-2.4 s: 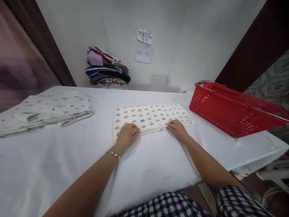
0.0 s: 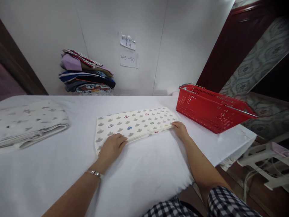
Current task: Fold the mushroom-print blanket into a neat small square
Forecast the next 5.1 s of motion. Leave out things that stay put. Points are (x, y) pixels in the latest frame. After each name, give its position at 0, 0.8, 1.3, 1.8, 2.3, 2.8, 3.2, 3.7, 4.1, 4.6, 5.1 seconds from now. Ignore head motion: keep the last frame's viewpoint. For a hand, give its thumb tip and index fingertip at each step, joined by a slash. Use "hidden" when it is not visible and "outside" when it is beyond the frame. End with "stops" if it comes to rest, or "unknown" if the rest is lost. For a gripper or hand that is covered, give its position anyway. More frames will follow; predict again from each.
cream mushroom-print blanket: (138, 123) (138, 123) (138, 123) (138, 123) (138, 122) (139, 123) (138, 124) (140, 125) (143, 124) (142, 127) (142, 128)
left hand: (126, 140)/(127, 142) (126, 140)/(127, 141) (126, 140)/(127, 141) (126, 141)/(127, 141) (126, 141)/(127, 142) (126, 141)/(127, 141) (126, 142)/(127, 142) (120, 137)/(122, 140) (98, 140)/(91, 147) (102, 147)/(94, 154) (97, 145)/(98, 147)
right hand: (174, 126)/(170, 124) (172, 125)/(169, 125) (171, 126)/(168, 126) (171, 125)/(169, 125) (172, 128)/(169, 126) (174, 127)/(171, 125) (176, 121)/(175, 119) unknown

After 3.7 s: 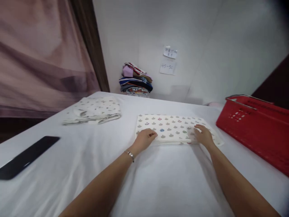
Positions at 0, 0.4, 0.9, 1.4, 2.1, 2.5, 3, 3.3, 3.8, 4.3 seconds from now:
left hand: (155, 134)/(156, 137) (138, 131)/(133, 135) (140, 137)/(134, 141) (137, 135)/(137, 137) (135, 138)/(134, 141) (137, 128)/(136, 131) (139, 130)/(137, 126) (139, 129)/(137, 127) (152, 127)/(148, 120) (151, 128)/(149, 124)

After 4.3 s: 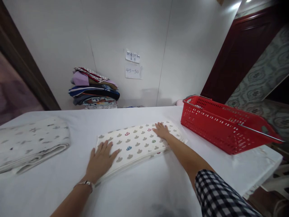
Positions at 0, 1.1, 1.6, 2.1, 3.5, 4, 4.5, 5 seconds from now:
cream mushroom-print blanket: (140, 141) (143, 141) (141, 143) (139, 148) stops
left hand: (117, 152)/(115, 145) (104, 149)/(94, 146) (103, 150)/(90, 148) (100, 155)/(90, 152) unknown
right hand: (155, 129)/(156, 124) (177, 134)/(181, 134) (179, 136)/(180, 136) (175, 139)/(175, 134) (127, 142)/(129, 134) (129, 150)/(130, 141) (163, 142)/(159, 141) (164, 156)/(161, 156)

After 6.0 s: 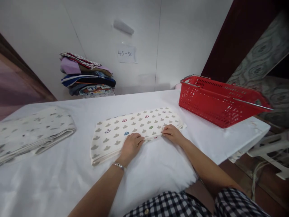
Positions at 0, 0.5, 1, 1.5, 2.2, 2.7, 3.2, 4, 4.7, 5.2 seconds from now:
right hand: (163, 134)/(161, 134) (184, 119)/(183, 120) (181, 119)/(182, 124) (180, 122)/(181, 125) (182, 120)/(182, 123) (179, 127)/(177, 125) (177, 129)/(174, 127) (178, 129)/(175, 128) (183, 121)/(182, 123) unknown

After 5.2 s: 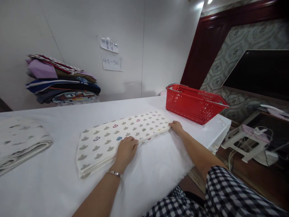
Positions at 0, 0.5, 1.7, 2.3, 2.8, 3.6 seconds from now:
left hand: (136, 144)/(139, 144) (136, 144)/(139, 145) (104, 140)/(97, 138) (103, 142)/(96, 138) (104, 143)/(97, 139) (85, 145)/(80, 146)

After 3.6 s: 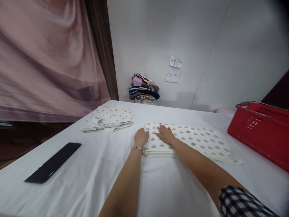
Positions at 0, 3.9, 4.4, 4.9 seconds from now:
cream mushroom-print blanket: (183, 140) (174, 137) (174, 137) (178, 137)
right hand: (156, 133)/(157, 128) (235, 151)/(232, 152) (229, 156)/(223, 154) (224, 156)/(220, 155)

